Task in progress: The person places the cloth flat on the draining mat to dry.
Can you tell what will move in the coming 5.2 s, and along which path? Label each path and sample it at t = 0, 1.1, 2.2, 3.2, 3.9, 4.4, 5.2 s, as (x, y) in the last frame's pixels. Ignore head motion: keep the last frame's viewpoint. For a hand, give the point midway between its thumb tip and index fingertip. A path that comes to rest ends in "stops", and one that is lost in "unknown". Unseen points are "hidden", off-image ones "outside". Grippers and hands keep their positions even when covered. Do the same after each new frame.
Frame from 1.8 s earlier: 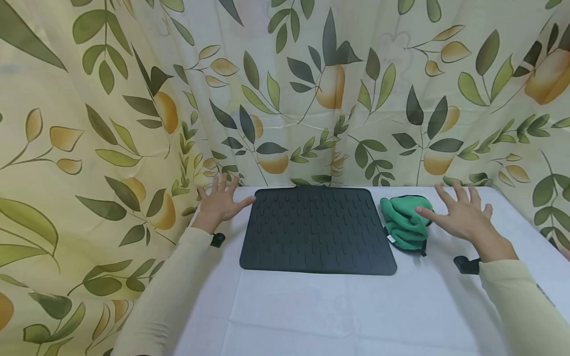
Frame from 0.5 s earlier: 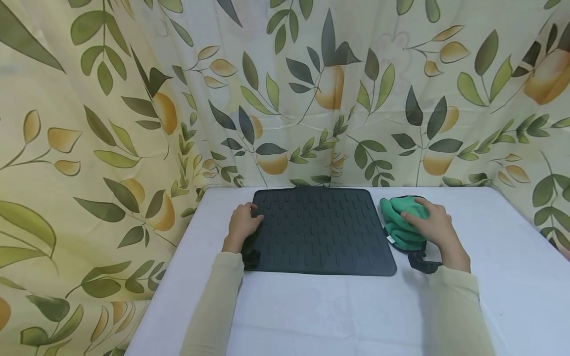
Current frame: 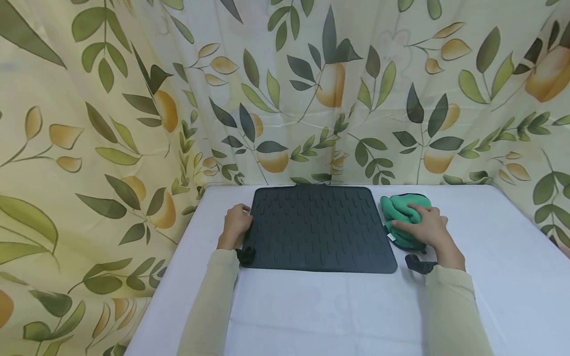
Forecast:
green cloth with black trim: (405, 220) (404, 218) (404, 207) (383, 196) (358, 198) (342, 201) (320, 212)
right hand: (412, 211) (420, 212) (426, 197) (406, 190) (378, 193) (362, 197) (341, 209)

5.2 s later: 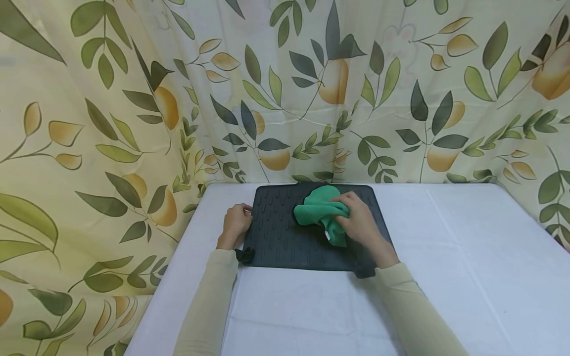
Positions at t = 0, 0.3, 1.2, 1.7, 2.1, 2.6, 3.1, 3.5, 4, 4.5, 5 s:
green cloth with black trim: (322, 211) (319, 217) (319, 221) (319, 220) (319, 221) (321, 221) (321, 219) (320, 218) (320, 217) (316, 221) (315, 221)
left hand: (261, 212) (261, 212) (275, 212) (299, 221) (299, 221) (294, 217) (288, 212) (283, 211) (280, 212) (277, 219) (286, 214)
right hand: (343, 208) (338, 214) (345, 221) (355, 238) (356, 241) (366, 236) (373, 231) (380, 228) (382, 228) (386, 227) (368, 221)

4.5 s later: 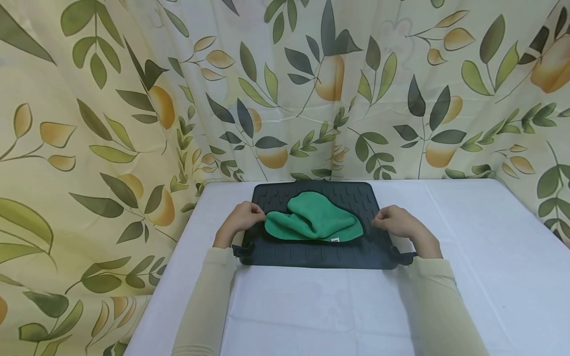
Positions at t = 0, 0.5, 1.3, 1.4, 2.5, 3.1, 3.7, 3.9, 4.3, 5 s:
left hand: (275, 217) (284, 213) (278, 214) (277, 214) (289, 215) (283, 212) (279, 210) (277, 209) (275, 209) (274, 214)
right hand: (384, 225) (366, 219) (377, 223) (378, 223) (362, 218) (372, 216) (379, 215) (381, 216) (383, 216) (382, 222)

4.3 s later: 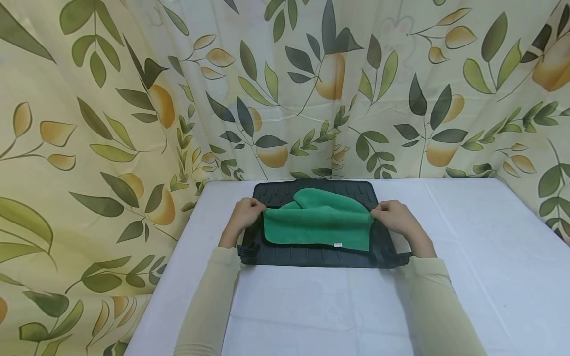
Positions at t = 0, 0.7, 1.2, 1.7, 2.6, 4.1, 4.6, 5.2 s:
right hand: (383, 216) (383, 221) (371, 212) (376, 212) (384, 219) (380, 214) (374, 209) (370, 206)

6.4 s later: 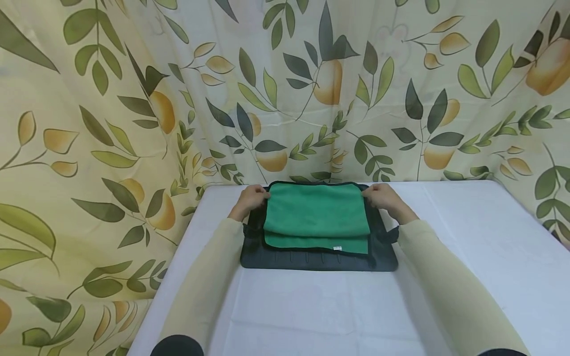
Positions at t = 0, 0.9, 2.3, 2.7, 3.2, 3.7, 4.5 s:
left hand: (279, 195) (277, 193) (275, 226) (273, 233) (274, 239) (272, 237) (270, 242)
right hand: (373, 196) (367, 188) (378, 228) (375, 243) (376, 252) (381, 247) (384, 250)

